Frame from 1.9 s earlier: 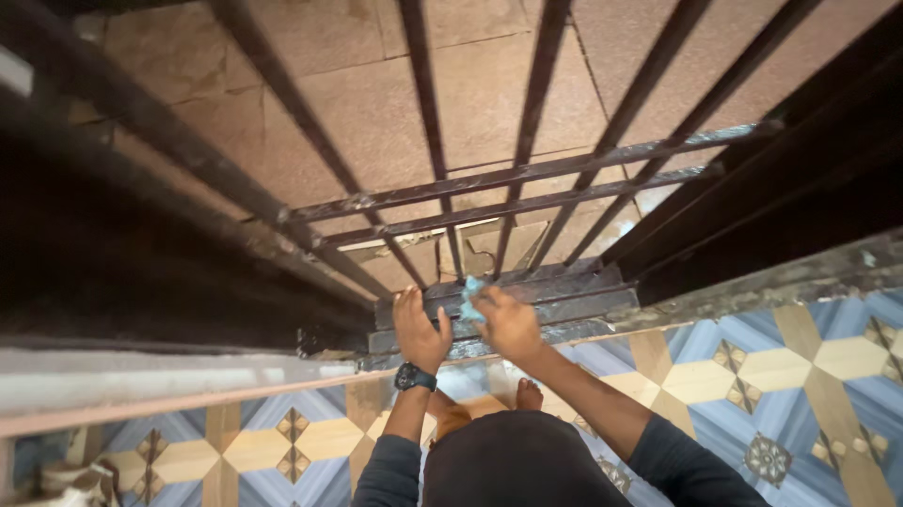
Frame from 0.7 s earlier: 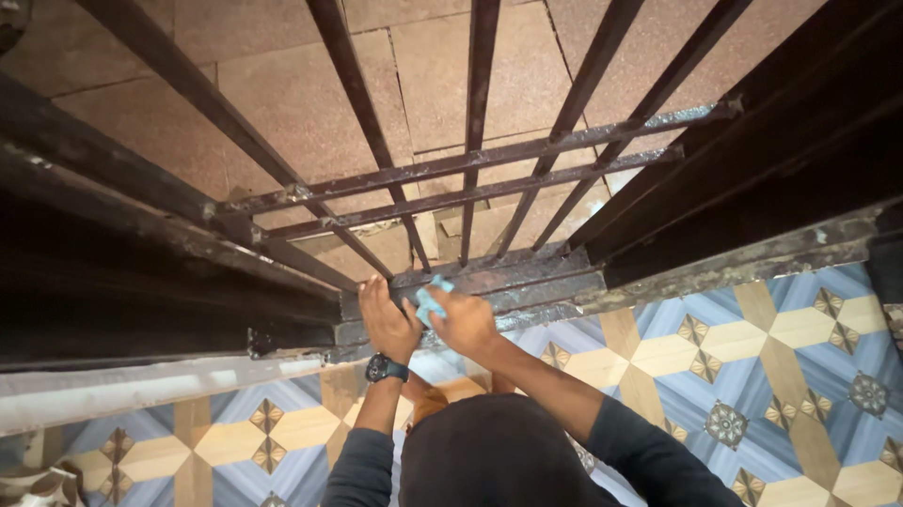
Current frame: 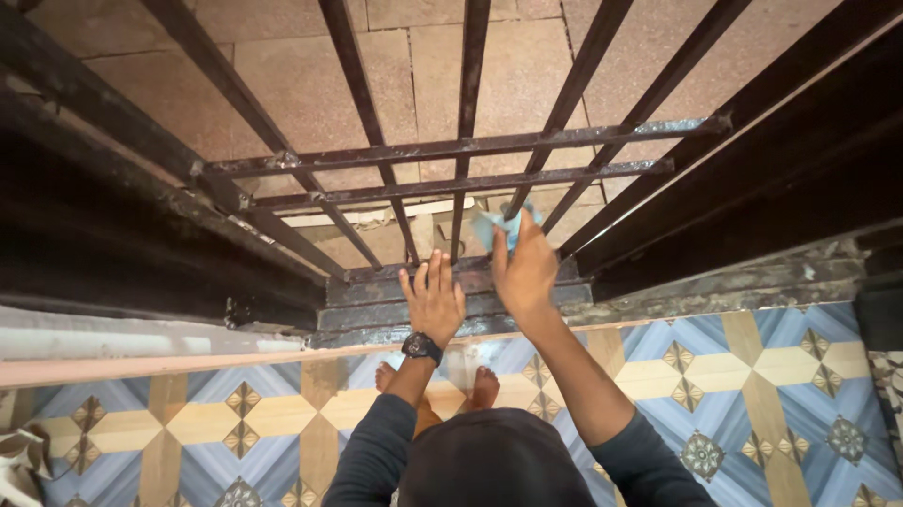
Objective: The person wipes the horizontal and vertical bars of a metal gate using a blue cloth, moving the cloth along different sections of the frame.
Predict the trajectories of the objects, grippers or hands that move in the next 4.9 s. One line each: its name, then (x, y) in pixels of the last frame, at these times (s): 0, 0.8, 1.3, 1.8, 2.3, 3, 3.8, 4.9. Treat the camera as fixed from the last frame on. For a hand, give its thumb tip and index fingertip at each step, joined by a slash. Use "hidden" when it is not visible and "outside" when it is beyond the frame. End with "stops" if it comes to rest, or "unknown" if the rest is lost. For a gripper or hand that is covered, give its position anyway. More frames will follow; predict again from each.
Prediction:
light blue cloth: (502, 227) (503, 244) (558, 195) (549, 218) (562, 209) (551, 221) (543, 238) (498, 278)
left hand: (458, 286)/(444, 255) (456, 285)/(444, 253) (459, 287)/(445, 255) (463, 283)/(450, 252) (464, 283)/(451, 252) (462, 285)/(451, 253) (464, 284)/(451, 252) (477, 307)/(490, 297)
right hand: (499, 230)/(511, 212) (501, 244)/(515, 223) (570, 181)/(581, 165) (552, 211)/(562, 193) (563, 199)/(570, 194) (560, 212)/(560, 214) (542, 226)/(559, 227) (497, 276)/(505, 271)

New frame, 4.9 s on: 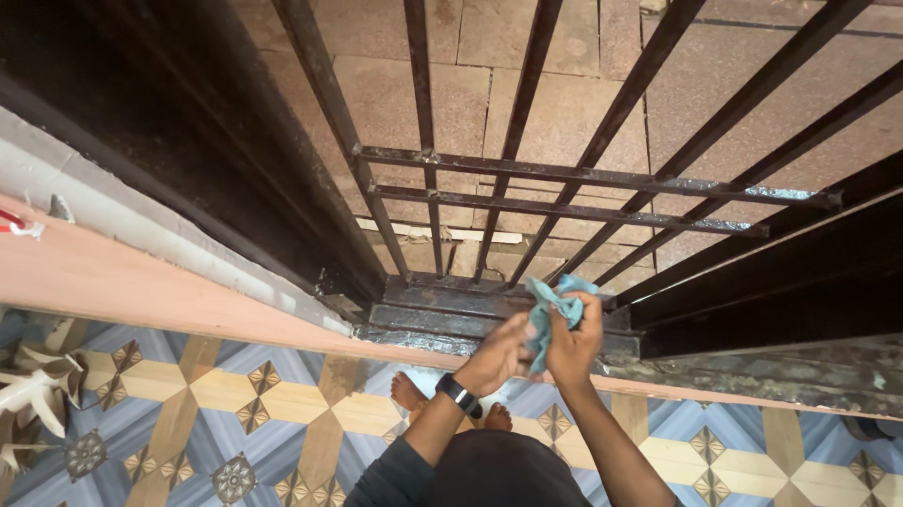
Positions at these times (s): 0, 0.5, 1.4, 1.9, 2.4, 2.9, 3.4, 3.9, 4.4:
light blue cloth: (555, 307) (517, 333) (646, 270) (667, 246) (592, 290) (607, 276) (614, 272) (584, 286) (648, 255)
left hand: (528, 331)/(540, 324) (505, 315)/(511, 308) (505, 309)/(504, 291) (523, 317)/(518, 289) stops
right hand: (555, 304)/(564, 302) (525, 342)/(533, 330) (626, 266)/(686, 243) (658, 236)/(677, 227) (589, 279)/(599, 272) (604, 262)/(616, 258) (602, 265)/(615, 255) (581, 290)/(586, 275) (627, 278)/(660, 231)

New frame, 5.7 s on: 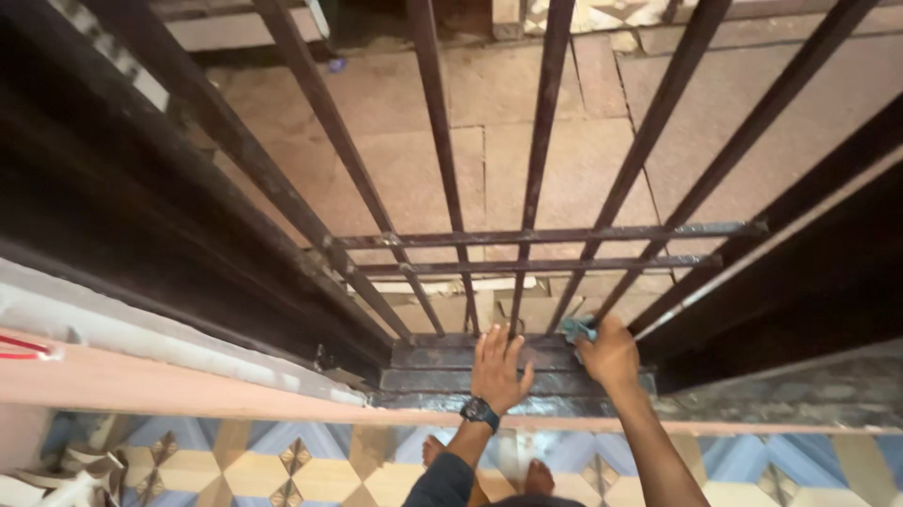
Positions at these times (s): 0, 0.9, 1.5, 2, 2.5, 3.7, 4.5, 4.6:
light blue cloth: (577, 331) (571, 344) (602, 309) (573, 325) (580, 322) (567, 337) stops
right hand: (577, 333)/(589, 311) (567, 327)/(575, 324) (607, 323)/(626, 282) (585, 321)/(586, 305) (590, 313)/(591, 301) (572, 324)/(575, 319) stops

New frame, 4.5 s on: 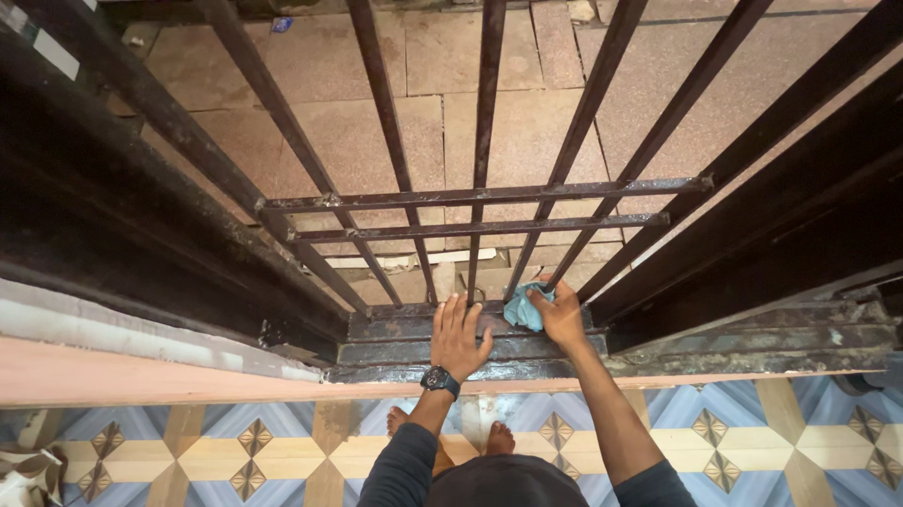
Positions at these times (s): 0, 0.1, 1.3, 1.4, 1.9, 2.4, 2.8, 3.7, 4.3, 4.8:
light blue cloth: (526, 306) (526, 306) (525, 306) (524, 306) (542, 266) (550, 268) (529, 294) (496, 286) (518, 261) (492, 304)
right hand: (530, 292)/(532, 286) (530, 292)/(533, 285) (531, 291)/(534, 286) (530, 290)/(535, 284) (552, 250)/(556, 241) (553, 255)/(556, 245) (529, 282)/(540, 277) (495, 295)/(505, 287) (519, 293)/(539, 231) (499, 301)/(501, 289)

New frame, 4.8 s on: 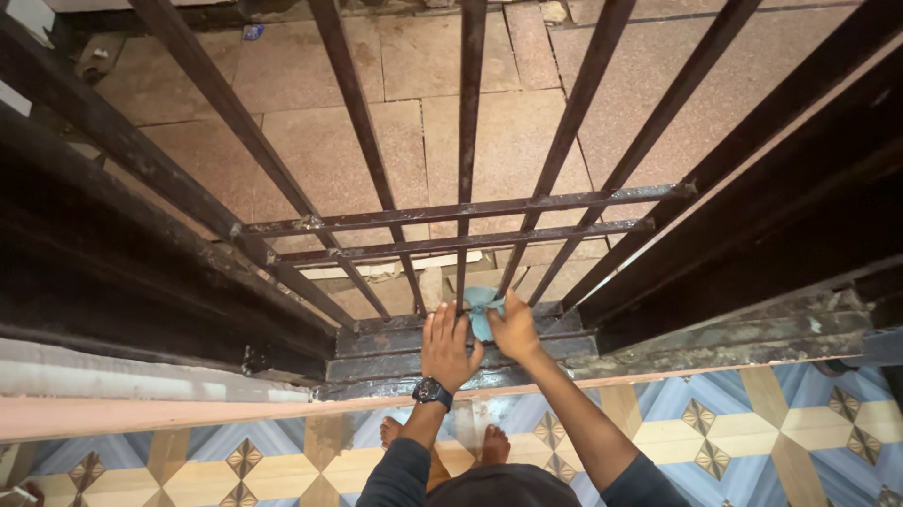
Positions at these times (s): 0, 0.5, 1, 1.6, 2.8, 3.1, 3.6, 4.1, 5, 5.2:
light blue cloth: (483, 310) (483, 310) (484, 312) (484, 313) (484, 312) (484, 313) (483, 313) (509, 315) (473, 251) (473, 265)
left hand: (476, 340)/(465, 314) (477, 339)/(465, 311) (475, 338)/(464, 313) (475, 339)/(465, 312) (477, 340)/(465, 313) (478, 340)/(466, 312) (480, 343)/(466, 313) (526, 351)/(501, 301) (473, 248)/(460, 231) (475, 267)/(453, 246)
right hand: (489, 307)/(490, 295) (489, 311)/(491, 296) (491, 313)/(490, 298) (491, 311)/(491, 297) (489, 312)/(492, 293) (490, 312)/(491, 293) (488, 315)/(490, 295) (497, 349)/(516, 290) (588, 167)/(577, 147) (591, 171)/(581, 158)

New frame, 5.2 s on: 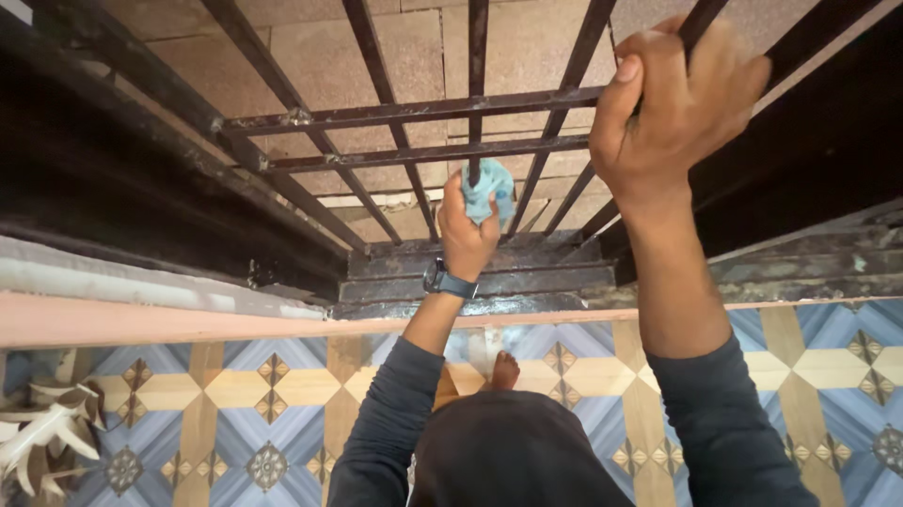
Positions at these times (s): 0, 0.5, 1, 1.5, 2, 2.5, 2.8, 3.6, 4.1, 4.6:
light blue cloth: (488, 192) (481, 222) (484, 199) (417, 233) (423, 201) (417, 235) (403, 220) (417, 253) (369, 202) (423, 192)
left hand: (490, 193)/(467, 170) (480, 223)/(468, 205) (478, 207)/(468, 183) (415, 235)/(399, 223) (430, 190)/(408, 179) (411, 219)/(407, 207) (377, 207)/(382, 192) (413, 239)/(398, 233) (379, 190)/(365, 194) (459, 199)/(404, 175)
right hand: (636, 60)/(624, 45) (635, 55)/(628, 48) (625, 65)/(621, 63) (626, 78)/(623, 80) (620, 71)/(620, 79) (617, 68)/(618, 78) (617, 74)/(619, 81) (610, 83)/(616, 83) stops

